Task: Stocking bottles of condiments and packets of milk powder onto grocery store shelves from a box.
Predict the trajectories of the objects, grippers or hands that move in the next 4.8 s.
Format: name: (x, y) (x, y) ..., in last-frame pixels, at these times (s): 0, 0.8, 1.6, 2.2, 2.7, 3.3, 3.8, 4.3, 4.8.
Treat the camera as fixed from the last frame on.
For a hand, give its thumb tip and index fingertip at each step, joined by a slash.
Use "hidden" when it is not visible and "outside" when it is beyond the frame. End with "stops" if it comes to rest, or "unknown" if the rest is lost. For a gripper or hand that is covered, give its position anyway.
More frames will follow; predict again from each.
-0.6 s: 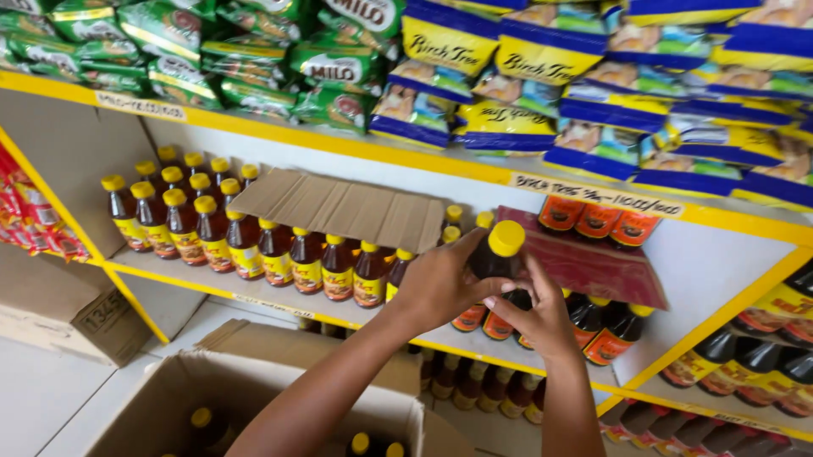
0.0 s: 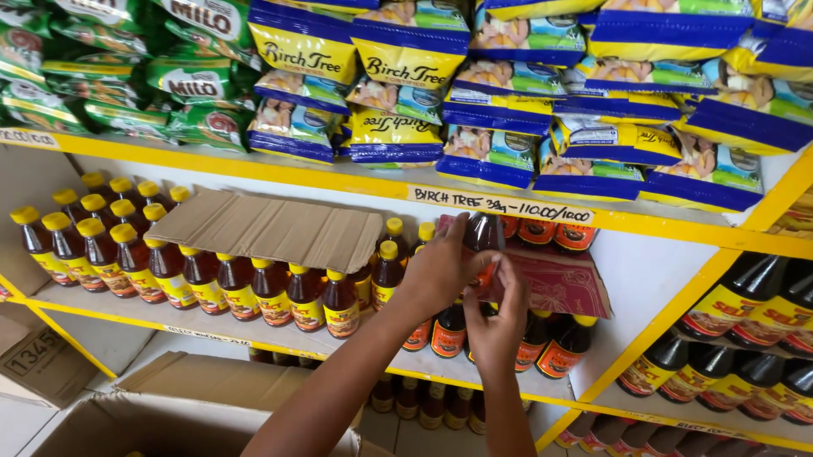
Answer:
dark sauce bottle with orange label and yellow cap: (483, 248) (473, 230) (473, 229) (468, 227) (480, 223) (476, 215) stops
dark sauce bottle with orange label and yellow cap: hidden hidden hidden hidden hidden outside outside outside (294, 454)
left hand: (495, 260)/(462, 212) (484, 227)/(479, 208) (477, 218)/(472, 206) (471, 209)/(472, 199) (488, 215)/(486, 196) outside/(295, 456) outside outside outside/(313, 445)
right hand: (470, 287)/(505, 253) (447, 274)/(473, 245) (438, 268)/(465, 243) (445, 261)/(469, 234) (445, 261)/(465, 238) outside/(305, 450) outside outside/(317, 456) (319, 447)/(322, 410)

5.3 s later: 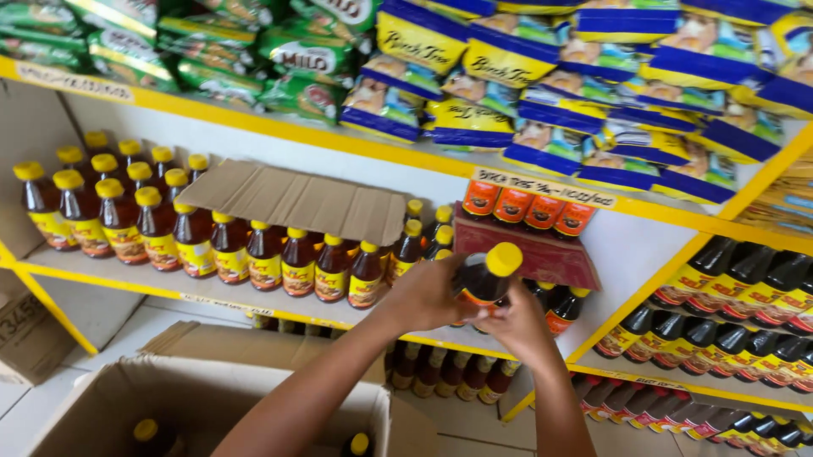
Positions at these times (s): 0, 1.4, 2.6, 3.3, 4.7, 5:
dark sauce bottle with orange label and yellow cap: (484, 279) (590, 231) stops
dark sauce bottle with orange label and yellow cap: hidden hidden hidden (348, 452) (311, 434) (334, 395)
left hand: (482, 318)/(471, 268) (588, 237)/(581, 209) (554, 237)/(544, 200) (313, 439)/(308, 439) (285, 452)/(300, 427) (307, 417)/(328, 387)
right hand: (464, 326)/(472, 291) (554, 269)/(580, 251) (551, 267)/(580, 248) (340, 452)/(331, 421) (322, 444)/(321, 404) (313, 435)/(322, 365)

